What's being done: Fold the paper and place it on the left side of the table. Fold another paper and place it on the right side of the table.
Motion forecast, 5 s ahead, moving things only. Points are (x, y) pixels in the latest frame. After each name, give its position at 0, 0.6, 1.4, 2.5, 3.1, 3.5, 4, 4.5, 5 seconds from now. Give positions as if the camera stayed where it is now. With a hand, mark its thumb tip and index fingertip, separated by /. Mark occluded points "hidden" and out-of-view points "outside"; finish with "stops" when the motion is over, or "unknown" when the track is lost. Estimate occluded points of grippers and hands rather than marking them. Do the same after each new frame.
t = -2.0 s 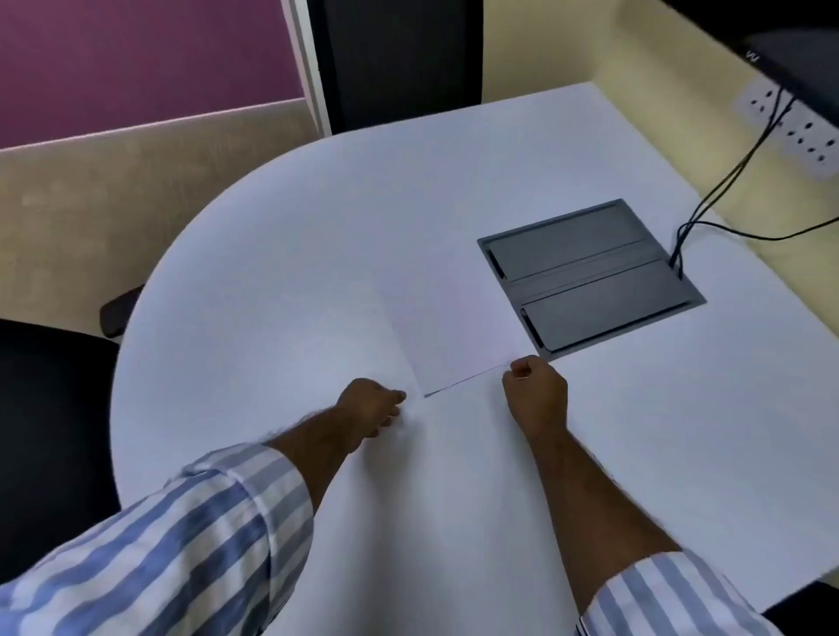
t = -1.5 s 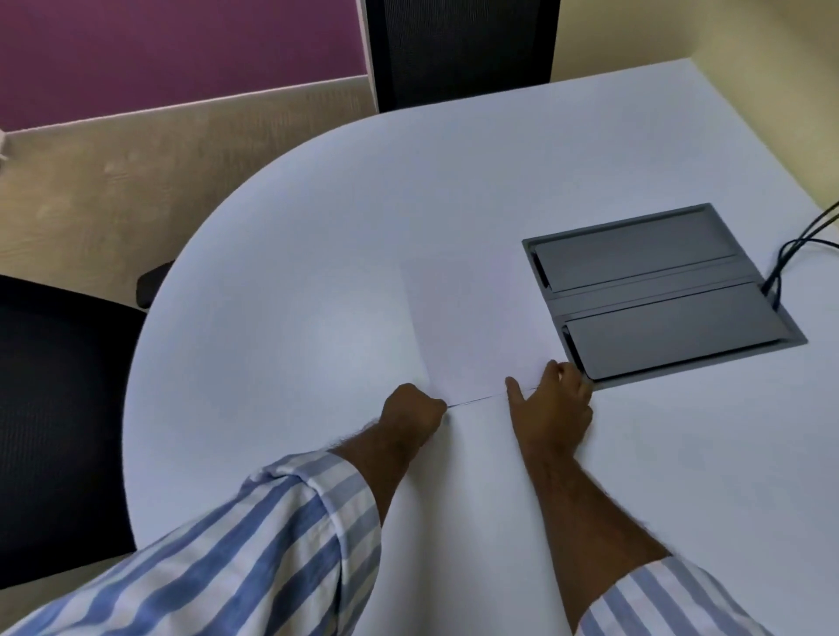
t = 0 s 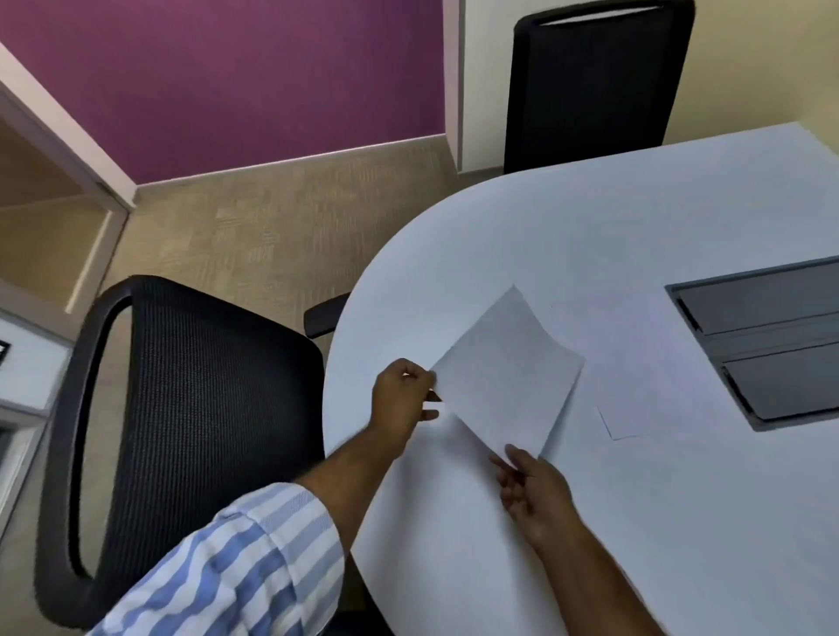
white paper sheet: (507, 374) (428, 380) (436, 384) stops
left hand: (432, 379)/(428, 383) (383, 402)/(374, 379) (387, 433)/(384, 384) (392, 431)/(387, 376) (471, 405)/(468, 380) (566, 383)/(561, 383) (608, 391)/(604, 389) (606, 394)/(606, 387) (606, 390)/(596, 382)
right hand: (503, 455)/(509, 455) (404, 438)/(404, 459) (441, 428)/(465, 385) (454, 430)/(483, 392) (550, 438)/(576, 411) (691, 402)/(696, 389) (681, 401)/(708, 383) (686, 400)/(709, 368) (710, 374)/(718, 372)

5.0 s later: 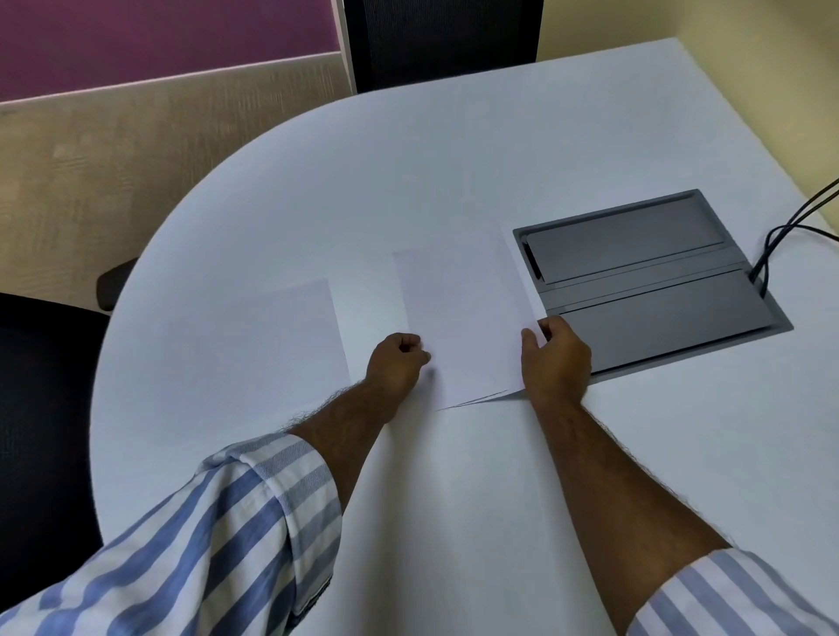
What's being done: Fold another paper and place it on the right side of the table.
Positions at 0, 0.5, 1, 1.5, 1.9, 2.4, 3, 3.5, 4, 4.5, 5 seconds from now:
white paper sheet: (468, 319) (483, 283) (497, 307) (505, 396) (481, 469) (503, 563) (727, 620) (781, 545) (730, 512) (724, 510) (716, 514)
left hand: (423, 355)/(419, 345) (414, 326)/(400, 326) (435, 337)/(439, 336) (421, 372)/(443, 372) (390, 438)/(398, 404) (402, 585)/(414, 552) outside/(649, 621) (721, 607)/(701, 566) (680, 578)/(664, 534) (702, 588)/(663, 502) (712, 589)/(666, 498)
right hand: (529, 331)/(538, 329) (545, 310)/(548, 309) (554, 347)/(553, 342) (571, 385)/(563, 374) (562, 461)/(557, 457) (634, 605)/(628, 598) outside outside (832, 546)/(801, 491) (832, 532)/(788, 479) (778, 531)/(775, 485)

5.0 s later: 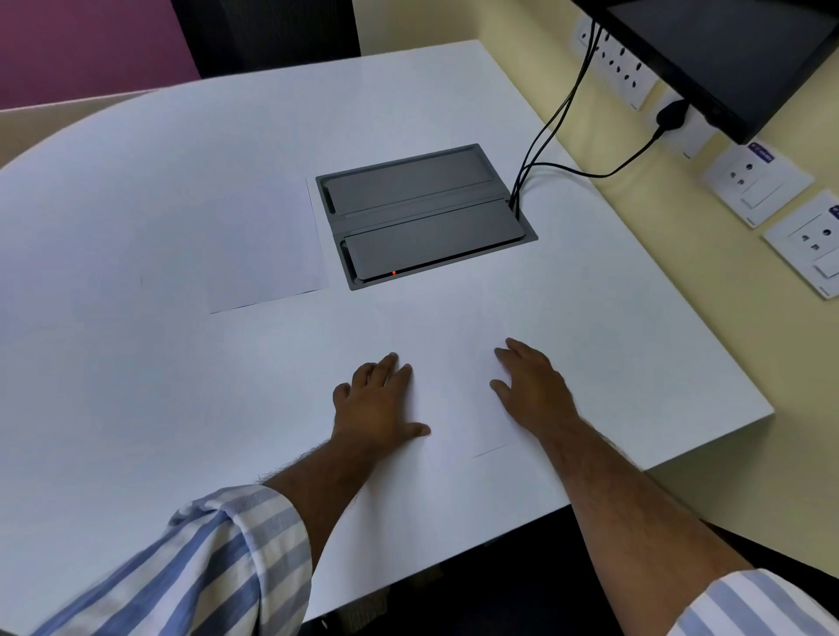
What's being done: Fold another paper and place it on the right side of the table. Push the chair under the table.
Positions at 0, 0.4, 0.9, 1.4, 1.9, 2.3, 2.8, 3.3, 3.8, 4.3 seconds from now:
left hand: (429, 426)/(404, 363) (426, 434)/(403, 362) (429, 436)/(402, 365) (414, 426)/(389, 363) (299, 462)/(274, 411) (125, 538)/(107, 484) outside outside outside outside
right hand: (495, 381)/(501, 349) (495, 384)/(504, 352) (497, 383)/(503, 350) (533, 376)/(540, 345) (458, 398)/(472, 361) (382, 440)/(404, 399) (64, 564)/(131, 510) outside outside outside

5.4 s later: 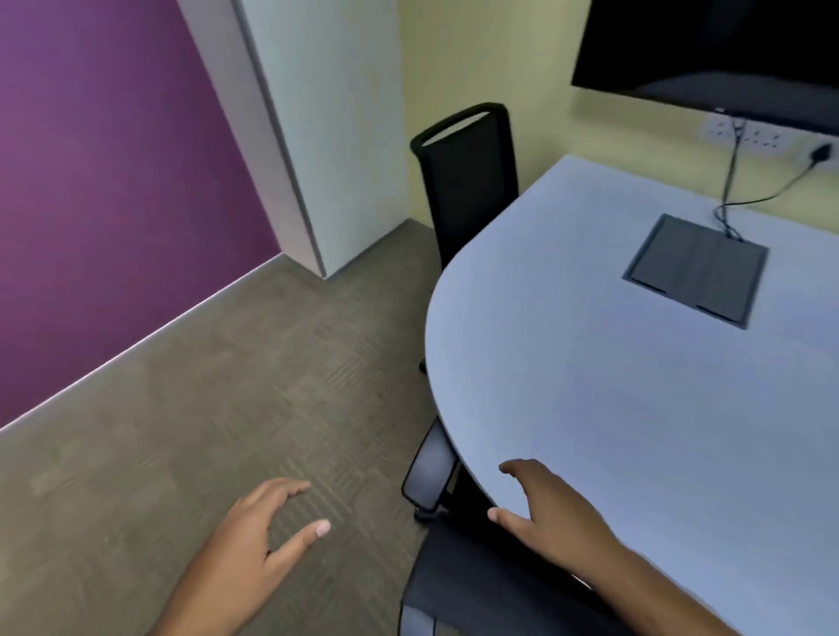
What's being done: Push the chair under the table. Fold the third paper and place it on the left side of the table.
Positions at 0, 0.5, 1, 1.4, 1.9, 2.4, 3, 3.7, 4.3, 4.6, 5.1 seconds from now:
white paper sheet: (666, 328) (666, 328) (666, 328) (666, 328) (666, 328) (666, 328) (666, 328) (648, 327) (646, 321) (632, 305) (596, 254)
left hand: (322, 530)/(312, 496) (330, 393)/(337, 369) (358, 347)/(369, 336) (381, 312)/(383, 308) (454, 272)/(459, 273) (516, 259)/(522, 262) (600, 276)/(602, 276) (619, 296)/(624, 283) (630, 278)/(632, 279) (626, 253)/(627, 259) (582, 208)/(575, 210)
right hand: (492, 505)/(501, 458) (425, 424)/(455, 403) (442, 401)/(469, 406) (489, 369)/(504, 376) (479, 353)/(482, 358) (495, 305)/(499, 315) (607, 322)/(627, 340) (603, 321)/(636, 350) (618, 320)/(641, 347) (630, 324)/(607, 328) (594, 275)/(587, 275)

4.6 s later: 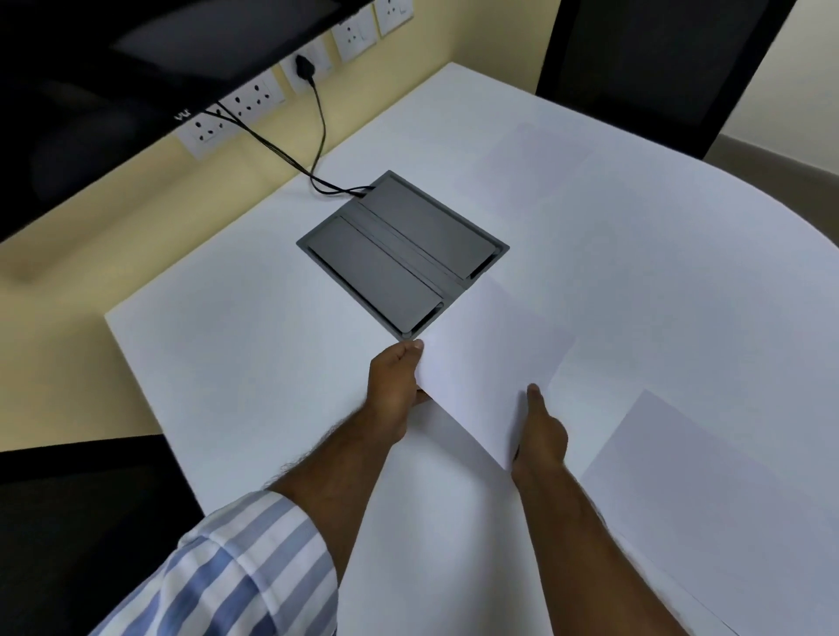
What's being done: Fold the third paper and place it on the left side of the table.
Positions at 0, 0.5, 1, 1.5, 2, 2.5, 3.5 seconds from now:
white paper sheet: (493, 367) (402, 391) (319, 427) (311, 440) (313, 429) stops
left hand: (417, 347)/(429, 350) (303, 382)/(305, 397) (229, 425)/(234, 425) (231, 450)/(235, 422) (257, 464)/(265, 416) (257, 470)/(259, 407) (262, 475)/(258, 404)
right hand: (530, 387)/(519, 415) (441, 410)/(447, 428) (350, 457)/(353, 475) (322, 474)/(347, 460) (308, 479)/(343, 431) (310, 465)/(347, 423) (309, 466)/(346, 423)

